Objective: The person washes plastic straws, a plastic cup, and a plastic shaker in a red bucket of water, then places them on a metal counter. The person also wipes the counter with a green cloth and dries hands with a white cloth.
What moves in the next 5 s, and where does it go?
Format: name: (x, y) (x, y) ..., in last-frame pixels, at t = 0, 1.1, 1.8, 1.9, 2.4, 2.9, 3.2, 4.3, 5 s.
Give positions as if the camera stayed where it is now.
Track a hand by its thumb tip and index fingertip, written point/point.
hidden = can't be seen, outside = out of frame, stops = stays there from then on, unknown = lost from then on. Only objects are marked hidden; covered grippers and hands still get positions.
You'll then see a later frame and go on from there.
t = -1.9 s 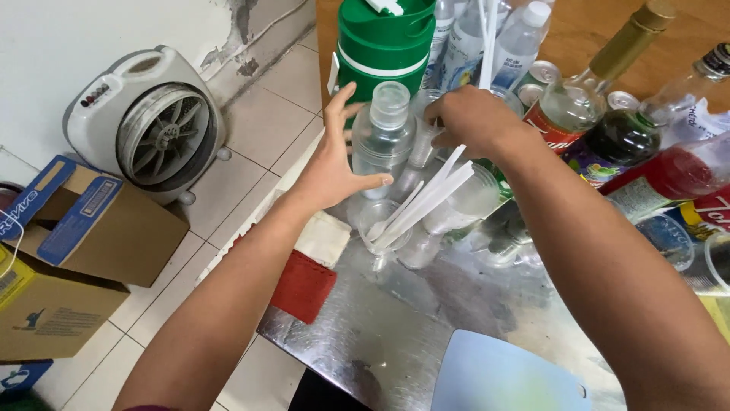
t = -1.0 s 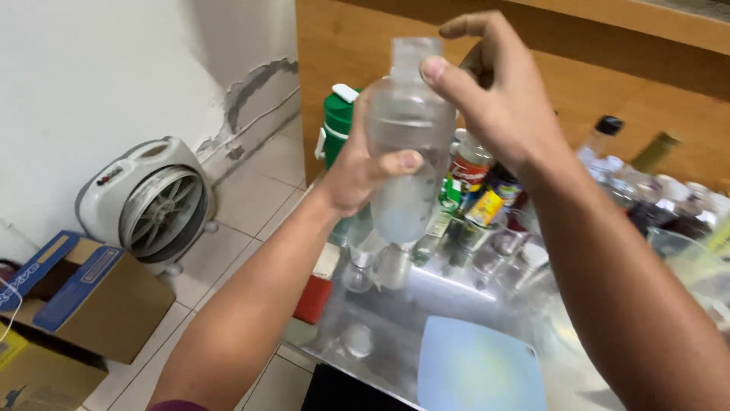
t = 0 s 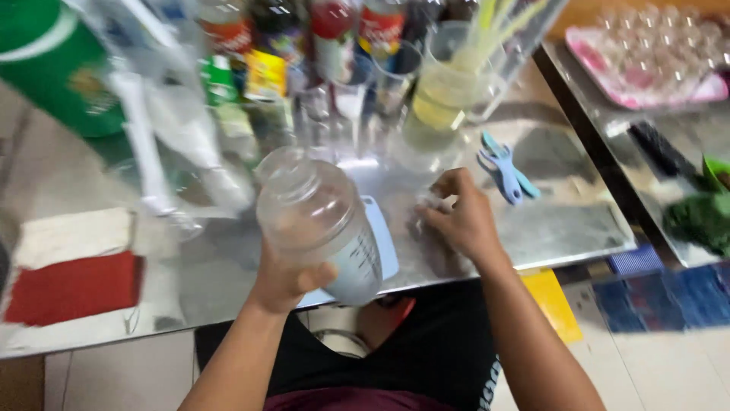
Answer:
clear plastic shaker cup: (339, 257) (422, 290) (468, 318) (473, 322) (452, 381) (443, 369) (456, 390) (459, 331) (433, 329)
clear domed shaker strainer lid: (303, 200) (458, 255) (511, 284) (515, 288) (514, 343) (504, 358) (529, 366) (546, 379) (514, 372)
left hand: (349, 269)/(300, 162) (450, 325)/(431, 249) (493, 357)/(493, 270) (495, 362)/(503, 280) (440, 407)/(511, 358) outside/(494, 342) outside/(487, 391) (453, 353)/(465, 312) (430, 345)/(433, 317)
right hand: (420, 212)/(442, 187) (434, 277)/(452, 218) (503, 335)/(509, 232) (494, 323)/(509, 254) (526, 391)/(504, 292) (454, 364)/(523, 324) (523, 405)/(539, 334) (584, 387)/(544, 371) (536, 377)/(521, 367)

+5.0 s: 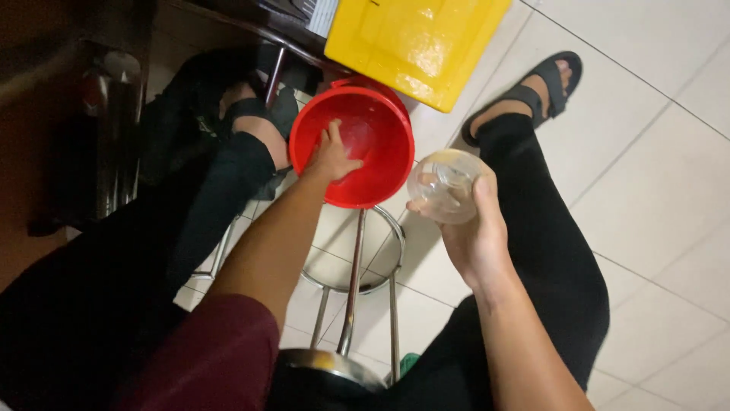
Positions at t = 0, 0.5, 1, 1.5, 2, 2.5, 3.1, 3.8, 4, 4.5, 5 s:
clear plastic shaker cup: (352, 139) (355, 136) (364, 158) (311, 183) (314, 195) (319, 197) (326, 205) (324, 205) (323, 207) (313, 222) (309, 215)
clear domed shaker strainer lid: (447, 186) (427, 178) (425, 174) (392, 146) (360, 133) (341, 157) (346, 141) (351, 157) (341, 159) (359, 147) (355, 177)
left hand: (364, 164)/(340, 122) (366, 143)/(344, 112) (372, 122)/(363, 144) (336, 182)/(308, 153) (334, 210)/(313, 178) (278, 179)/(274, 154) (337, 225)/(317, 180) (339, 230)/(318, 183) (337, 238)/(315, 189) (329, 243)/(301, 208) (323, 248)/(291, 202)
right hand: (484, 168)/(460, 150) (452, 169)/(438, 153) (448, 153)/(435, 144) (385, 147)/(414, 125) (351, 140)/(359, 107) (352, 167)/(345, 156) (360, 140)/(355, 128) (355, 154)/(363, 141) (342, 169)/(352, 136) (367, 163)/(363, 140) (370, 183)/(354, 160)

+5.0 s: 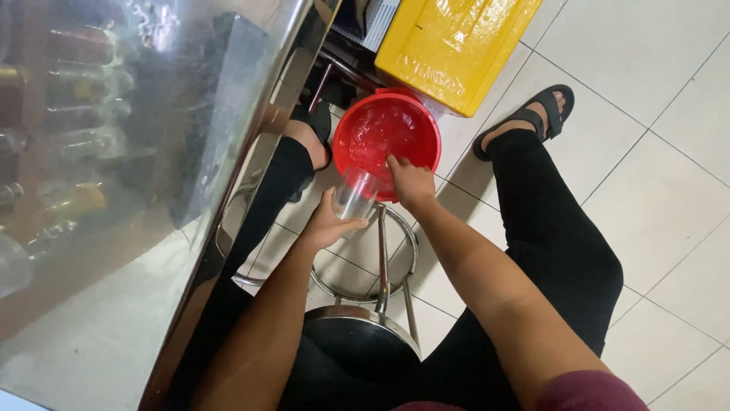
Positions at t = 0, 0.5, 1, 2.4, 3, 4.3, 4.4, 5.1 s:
clear plastic shaker cup: (355, 199) (353, 192) (350, 186) (371, 189) (376, 187) outside outside outside
clear domed shaker strainer lid: (388, 177) (386, 171) (383, 183) (387, 155) (386, 154) outside outside hidden
left hand: (370, 225)/(336, 190) (369, 220)/(336, 182) (370, 218)/(337, 181) (380, 222)/(358, 172) (395, 219)/(363, 166) outside outside unknown
right hand: (401, 183)/(388, 161) (397, 186)/(392, 157) (400, 187)/(391, 164) (377, 148)/(395, 134) (376, 138)/(398, 131) unknown

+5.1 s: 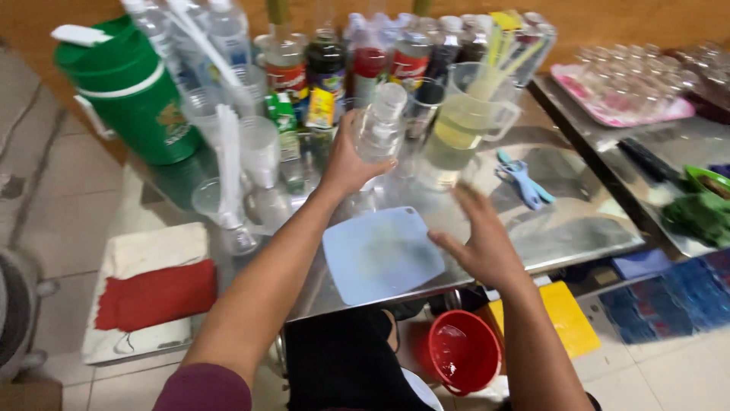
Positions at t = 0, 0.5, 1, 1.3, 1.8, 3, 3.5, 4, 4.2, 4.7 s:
clear plastic shaker cup: (375, 142) (352, 162) stops
clear domed shaker strainer lid: (384, 115) (354, 123) stops
small clear shaker cap: (390, 98) (358, 102) (355, 99) (355, 99) (355, 99) (355, 99) (355, 99) (355, 99) (355, 99) hidden
white cloth: (157, 249) (157, 249) (157, 249) (157, 249) (157, 249) (157, 249) (138, 235) (392, 225) (394, 228) (480, 205)
left hand: (399, 164)/(364, 109) (373, 174)/(331, 115) (344, 221)/(323, 173) (330, 289)/(327, 254) (337, 281)/(329, 256) (269, 251)/(259, 251) (132, 227)/(132, 227) (402, 240)/(384, 219) (477, 256)/(451, 190) (406, 206)/(452, 176)
right hand: (427, 236)/(449, 185) (385, 242)/(394, 215) (384, 242)/(397, 223) (383, 242)/(401, 223) (385, 240)/(405, 219) (364, 247)/(346, 223) (359, 263)/(350, 247) (391, 227)/(385, 221) (429, 228)/(420, 213) (502, 203)/(454, 183)

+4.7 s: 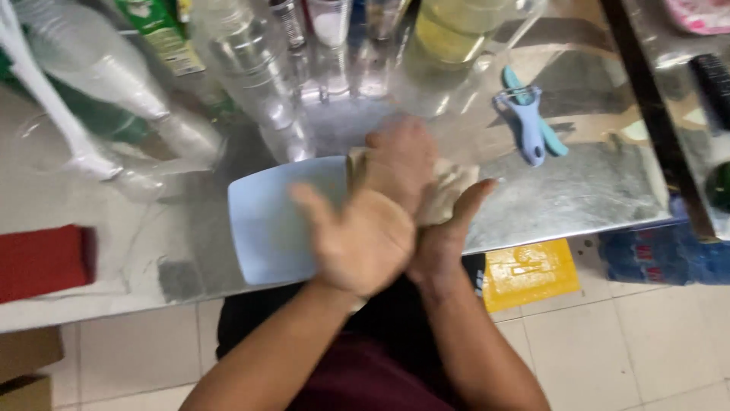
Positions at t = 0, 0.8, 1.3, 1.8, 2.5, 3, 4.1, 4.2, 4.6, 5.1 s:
clear domed shaker strainer lid: (234, 29) (234, 29) (234, 29) (234, 29) (234, 29) (234, 29) (234, 29) (234, 29) (234, 29) (252, 23)
white cloth: (433, 188) (379, 217) (370, 221) (369, 216) (329, 256) (353, 269) (338, 301) (340, 301) (388, 187) (405, 117)
left hand: (307, 191)/(401, 134) (424, 337)/(410, 194) (423, 328)/(375, 174) (377, 317)/(343, 177) (360, 327)/(329, 175) (362, 356)/(340, 171) (371, 255)/(354, 273) (372, 258)/(361, 271) (320, 258)/(295, 169) (309, 101)/(198, 29)
right hand: (473, 181)/(412, 137) (437, 220)/(400, 124) (382, 185)/(353, 177) (377, 168)/(359, 157) (325, 261)/(336, 161) (307, 261)/(326, 200) (272, 307)/(291, 323) (275, 306)/(293, 327) (348, 230)/(372, 137) (381, 132)/(401, 89)

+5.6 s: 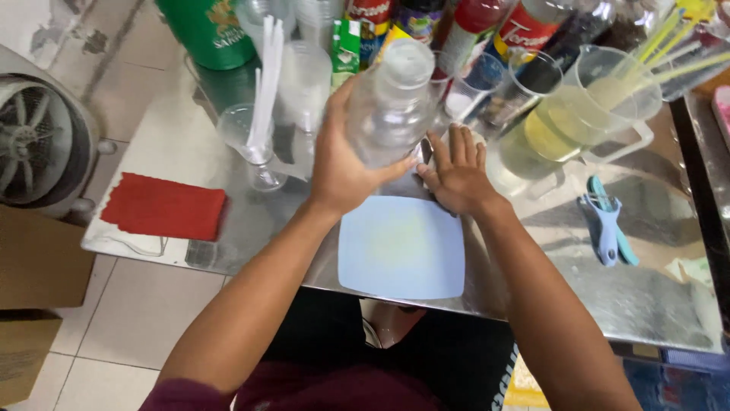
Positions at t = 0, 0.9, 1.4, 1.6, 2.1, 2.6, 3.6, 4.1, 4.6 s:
clear plastic shaker cup: (381, 135) (267, 190) (281, 180) (304, 147) (356, 131) (353, 135) (353, 135) hidden hidden
clear domed shaker strainer lid: (396, 97) (253, 156) (271, 136) (286, 103) (359, 97) (359, 93) hidden hidden hidden
small clear shaker cap: (406, 66) (242, 115) (265, 93) (265, 60) (360, 67) (355, 65) hidden hidden hidden
white cloth: (456, 148) (338, 220) (251, 273) (368, 183) (456, 168) (542, 207) (668, 313) (520, 241) (403, 185)
left hand: (416, 158)/(361, 75) (303, 217)/(208, 114) (319, 210)/(232, 99) (342, 186)/(264, 90) (386, 145)/(334, 83) (369, 212)/(346, 170) (372, 265)/(370, 241) (364, 250)/(362, 235) (313, 249)/(276, 199)
right hand: (419, 165)/(430, 132) (272, 218)/(263, 178) (273, 258)/(255, 241) (385, 179)/(376, 154) (466, 177)/(453, 156) (517, 234)/(520, 204) (665, 345)/(663, 311) unknown

